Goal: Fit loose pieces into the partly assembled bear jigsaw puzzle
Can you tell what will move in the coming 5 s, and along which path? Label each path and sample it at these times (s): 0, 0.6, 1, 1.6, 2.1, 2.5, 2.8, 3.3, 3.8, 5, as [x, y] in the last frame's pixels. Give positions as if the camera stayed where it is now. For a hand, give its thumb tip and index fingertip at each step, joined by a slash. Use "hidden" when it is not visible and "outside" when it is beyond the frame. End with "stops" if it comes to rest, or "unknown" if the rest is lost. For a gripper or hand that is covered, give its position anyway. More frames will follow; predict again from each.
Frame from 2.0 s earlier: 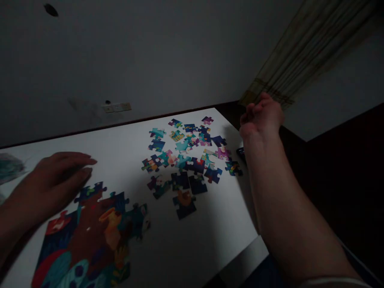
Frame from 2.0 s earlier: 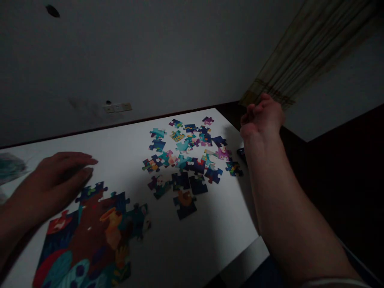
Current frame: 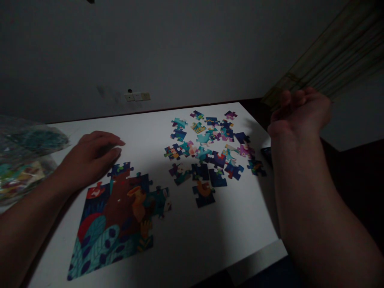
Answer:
dark blue puzzle piece with yellow patch: [227, 133] [227, 133] [227, 133] [227, 133] [227, 133] [227, 133] [227, 129] [224, 110] [162, 177] [161, 168]
right hand: [300, 97]/[305, 92] [320, 93]/[303, 95] [298, 97]/[302, 80] unknown

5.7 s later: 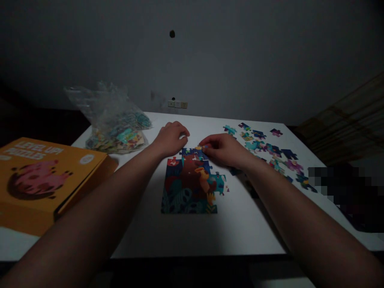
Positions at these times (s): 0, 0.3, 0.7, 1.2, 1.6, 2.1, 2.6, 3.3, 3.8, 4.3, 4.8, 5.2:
blue puzzle piece with yellow moon: [256, 187] [256, 187] [256, 187] [256, 187] [256, 187] [256, 187] [256, 187] [255, 186] [249, 189] [248, 195] [245, 196] [239, 198]
right hand: [202, 150]/[198, 148] [203, 151]/[197, 150] [202, 152]/[196, 152] [253, 116]/[246, 119] [253, 116]/[250, 120] [252, 111]/[249, 119] [263, 107]/[261, 114] [253, 187]/[257, 187] [253, 204]/[242, 190] [249, 207]/[248, 190] [242, 205]/[249, 187] [238, 205]/[238, 186]

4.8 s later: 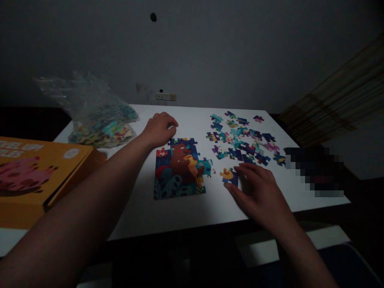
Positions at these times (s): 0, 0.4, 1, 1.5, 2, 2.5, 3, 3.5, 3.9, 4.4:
blue puzzle piece with yellow moon: [230, 177] [225, 179] [216, 150] [186, 134] stops
left hand: [173, 129]/[177, 127] [173, 129]/[177, 128] [173, 129]/[178, 128] [174, 129]/[178, 128] [174, 130]/[178, 128] [173, 130]/[177, 128] [171, 128]/[176, 128] [166, 123]/[169, 122] [169, 125]/[170, 120] [170, 127]/[170, 121]
right hand: [228, 184]/[234, 169] [224, 185]/[224, 169] [214, 148]/[210, 137] [183, 132]/[181, 132] [186, 125]/[187, 126] [272, 82]/[268, 98] [226, 126]/[231, 131] [236, 124]/[234, 126] stops

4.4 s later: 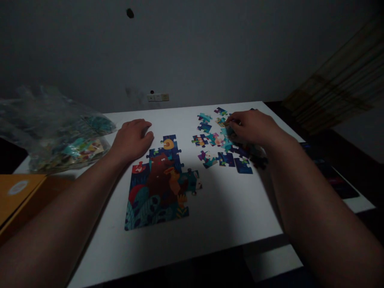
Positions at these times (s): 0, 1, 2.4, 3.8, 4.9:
turquoise puzzle piece: [227, 145] [225, 143] [200, 148] [195, 154] [196, 160]
right hand: [229, 124]/[227, 125] [226, 151]/[225, 141] [195, 142]/[193, 139] [191, 133]/[187, 143] [195, 129]/[192, 140]

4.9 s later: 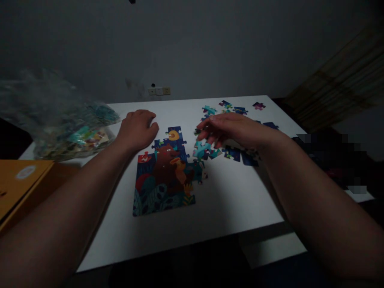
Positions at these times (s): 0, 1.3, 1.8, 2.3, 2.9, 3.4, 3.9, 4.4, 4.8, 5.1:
navy edge puzzle piece with green spot: [250, 159] [248, 157] [205, 131] [167, 123] [164, 123] [165, 123] [166, 123] [167, 130] stops
left hand: [157, 125]/[157, 118] [157, 124]/[157, 118] [157, 120]/[162, 115] [166, 123]/[166, 124] [165, 109]/[157, 126] [165, 107]/[157, 126] [165, 125]/[164, 123] [168, 129]/[166, 125] [164, 121]/[166, 126] [165, 116]/[165, 126]
right hand: [203, 119]/[198, 131] [244, 162]/[239, 149] [204, 130]/[208, 119] [170, 124]/[179, 124] [166, 131]/[171, 126] [165, 132]/[170, 126] [168, 124]/[173, 123] [169, 127]/[169, 127] stops

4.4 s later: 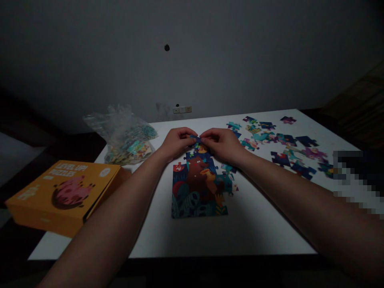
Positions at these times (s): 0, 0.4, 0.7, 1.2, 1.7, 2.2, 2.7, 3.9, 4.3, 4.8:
turquoise puzzle piece: [229, 168] [229, 168] [229, 168] [229, 168] [229, 168] [233, 164] [230, 160] [261, 134] stops
navy edge puzzle piece with green spot: [197, 143] [195, 146] [196, 145] [201, 144] [268, 169] hidden hidden [279, 177] stops
left hand: [199, 143]/[196, 139] [196, 136]/[196, 140] [196, 131]/[195, 140] [204, 141]/[198, 137] [198, 137]/[195, 136] [198, 140]/[195, 138] [199, 140]/[196, 138] [199, 139]/[195, 138] [198, 140]/[195, 138] [196, 138]/[196, 135]
right hand: [199, 141]/[198, 140] [199, 141]/[198, 141] [199, 141]/[198, 141] [201, 139]/[201, 137] [271, 164]/[264, 167] [235, 175]/[223, 164] [232, 167]/[221, 160] [272, 140]/[257, 129] [267, 141]/[256, 131] [263, 164]/[274, 162]

